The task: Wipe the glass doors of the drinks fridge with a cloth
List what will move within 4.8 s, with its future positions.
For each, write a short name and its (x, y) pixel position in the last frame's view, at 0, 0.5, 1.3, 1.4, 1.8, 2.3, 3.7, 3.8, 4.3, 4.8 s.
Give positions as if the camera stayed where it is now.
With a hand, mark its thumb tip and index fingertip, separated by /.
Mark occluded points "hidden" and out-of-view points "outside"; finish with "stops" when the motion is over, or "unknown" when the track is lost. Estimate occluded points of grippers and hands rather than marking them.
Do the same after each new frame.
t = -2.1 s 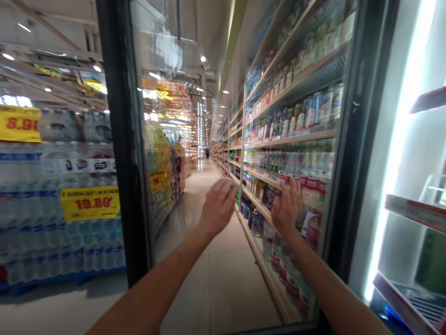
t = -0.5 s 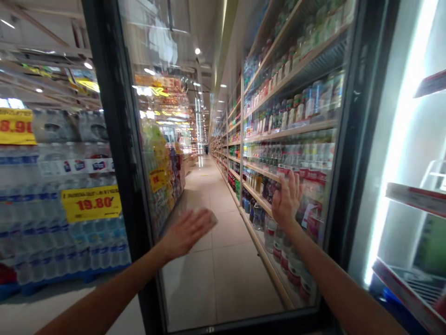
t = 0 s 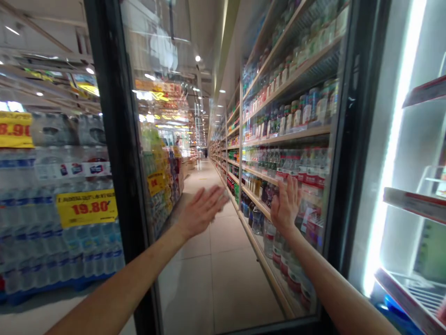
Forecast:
small white cloth: (220, 195) (236, 177) (280, 185) (281, 179) (300, 172) (282, 130) (168, 130) (203, 139) (199, 143) (208, 129)
left hand: (217, 208)/(229, 197) (235, 196)/(245, 182) (274, 192)/(288, 184) (277, 187)/(291, 180) (295, 183)/(306, 178) (286, 153)/(294, 136) (186, 138)/(175, 116) (204, 151)/(209, 129) (201, 151)/(202, 130) (220, 147)/(219, 126)
right hand: (275, 195)/(279, 178) (272, 199)/(277, 182) (285, 201)/(293, 185) (285, 202)/(293, 186) (296, 200)/(308, 185) (294, 183)/(305, 166) (259, 153)/(260, 133) stops

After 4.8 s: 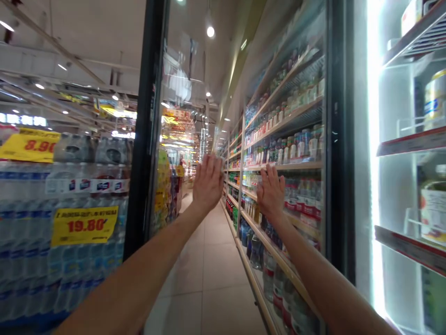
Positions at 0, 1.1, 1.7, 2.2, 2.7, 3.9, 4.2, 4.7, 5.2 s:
small white cloth: (215, 166) (237, 193) (206, 197) (201, 258) (213, 208) (281, 199) (251, 199) (278, 206) (247, 213)
left hand: (224, 180)/(225, 163) (233, 198)/(244, 185) (205, 214)/(211, 198) (191, 266)/(208, 258) (208, 218)/(208, 200) (206, 227)/(201, 209) stops
right hand: (259, 186)/(261, 169) (264, 189)/(265, 172) (263, 190)/(262, 174) (262, 190)/(262, 175) (219, 230)/(214, 211) (265, 211)/(269, 195) (249, 217)/(242, 202) (271, 222)/(270, 206) (248, 232)/(239, 216)

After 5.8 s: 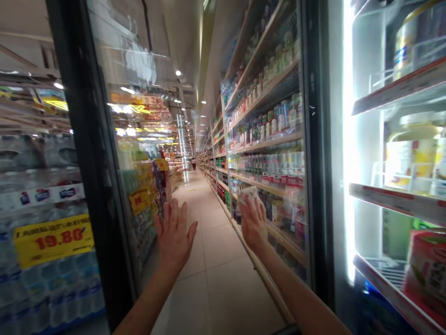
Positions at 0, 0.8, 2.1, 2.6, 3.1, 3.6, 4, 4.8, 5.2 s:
small white cloth: (249, 199) (254, 206) (284, 229) (280, 243) (280, 251) (300, 221) (285, 213) (260, 196) (278, 183)
left hand: (194, 222)/(185, 204) (213, 231)/(206, 214) (215, 250)/(211, 233) (216, 253)/(212, 236) (214, 256)/(212, 239) (222, 235)/(218, 216) (220, 235)/(217, 217) (230, 218)/(225, 198) (229, 218)/(226, 199)
right hand: (246, 219)/(239, 203) (246, 227)/(245, 209) (273, 244)/(275, 230) (273, 261)/(271, 245) (278, 268)/(272, 252) (287, 235)/(291, 220) (278, 230)/(276, 217) (260, 215)/(252, 201) (272, 199)/(272, 183)

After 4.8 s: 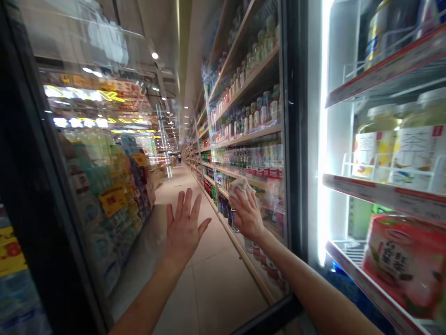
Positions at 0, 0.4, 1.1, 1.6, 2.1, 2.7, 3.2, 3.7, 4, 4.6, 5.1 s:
small white cloth: (239, 190) (257, 176) (253, 161) (252, 151) (232, 145) (206, 128) (114, 133) (124, 234) (151, 264) (203, 230) (236, 207)
left hand: (208, 215)/(201, 195) (207, 215)/(201, 195) (200, 199)/(192, 176) (190, 195)/(179, 171) (178, 194)/(166, 169) (148, 207)/(124, 182) (62, 230)/(26, 203) (79, 275)/(62, 249) (121, 268)/(111, 245) (168, 250)/(164, 228) (195, 234)/(184, 214)
right hand: (239, 209)/(231, 195) (251, 193)/(251, 176) (247, 180)/(243, 163) (244, 169)/(241, 151) (229, 165)/(223, 147) (200, 153)/(192, 133) (114, 169)/(99, 150) (133, 259)/(109, 251) (162, 275)/(140, 269) (204, 251)/(192, 240) (229, 229)/(228, 211)

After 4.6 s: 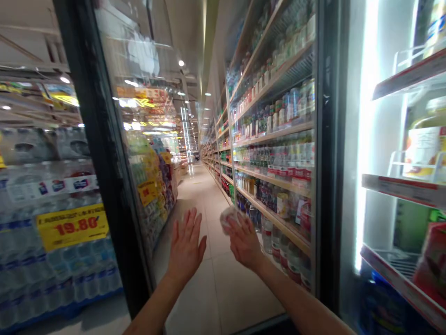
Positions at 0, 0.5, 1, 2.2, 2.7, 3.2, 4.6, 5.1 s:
small white cloth: (231, 221) (263, 202) (248, 221) (289, 234) (290, 216) (301, 206) (268, 195) (263, 199)
left hand: (202, 234)/(201, 214) (224, 223)/(217, 203) (234, 240)/(235, 221) (238, 242)/(233, 223) (238, 241)/(233, 222) (243, 222)/(235, 202) stops
right hand: (233, 239)/(222, 228) (256, 222)/(256, 205) (251, 239)/(242, 224) (285, 245)/(280, 231) (283, 234)/(281, 219) (289, 220)/(292, 207) (265, 212)/(265, 196) (262, 218)/(260, 202)

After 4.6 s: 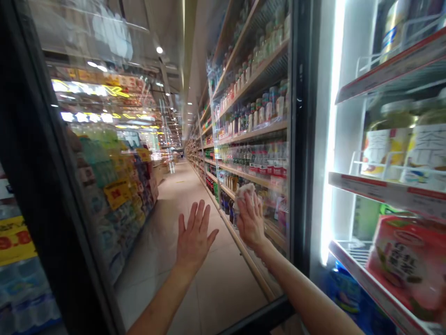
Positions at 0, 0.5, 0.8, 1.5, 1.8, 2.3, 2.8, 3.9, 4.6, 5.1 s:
small white cloth: (245, 195) (240, 200) (276, 183) (245, 185) (273, 163) (265, 156) (263, 142) (217, 128) (172, 133) (118, 146)
left hand: (216, 225)/(210, 205) (215, 226)/(210, 205) (215, 224)/(210, 202) (214, 211)/(207, 190) (214, 211)/(207, 189) (213, 201)/(204, 177) (209, 193)/(201, 169) (170, 172)/(158, 146) (141, 168)/(124, 140) (90, 171)/(68, 138)
right hand: (242, 213)/(242, 197) (239, 219)/(236, 203) (263, 196)/(273, 181) (245, 204)/(242, 188) (261, 179)/(268, 160) (256, 174)/(260, 154) (252, 160)/(254, 140) (213, 149)/(207, 128) (177, 157)/(161, 138) (130, 170)/(108, 152)

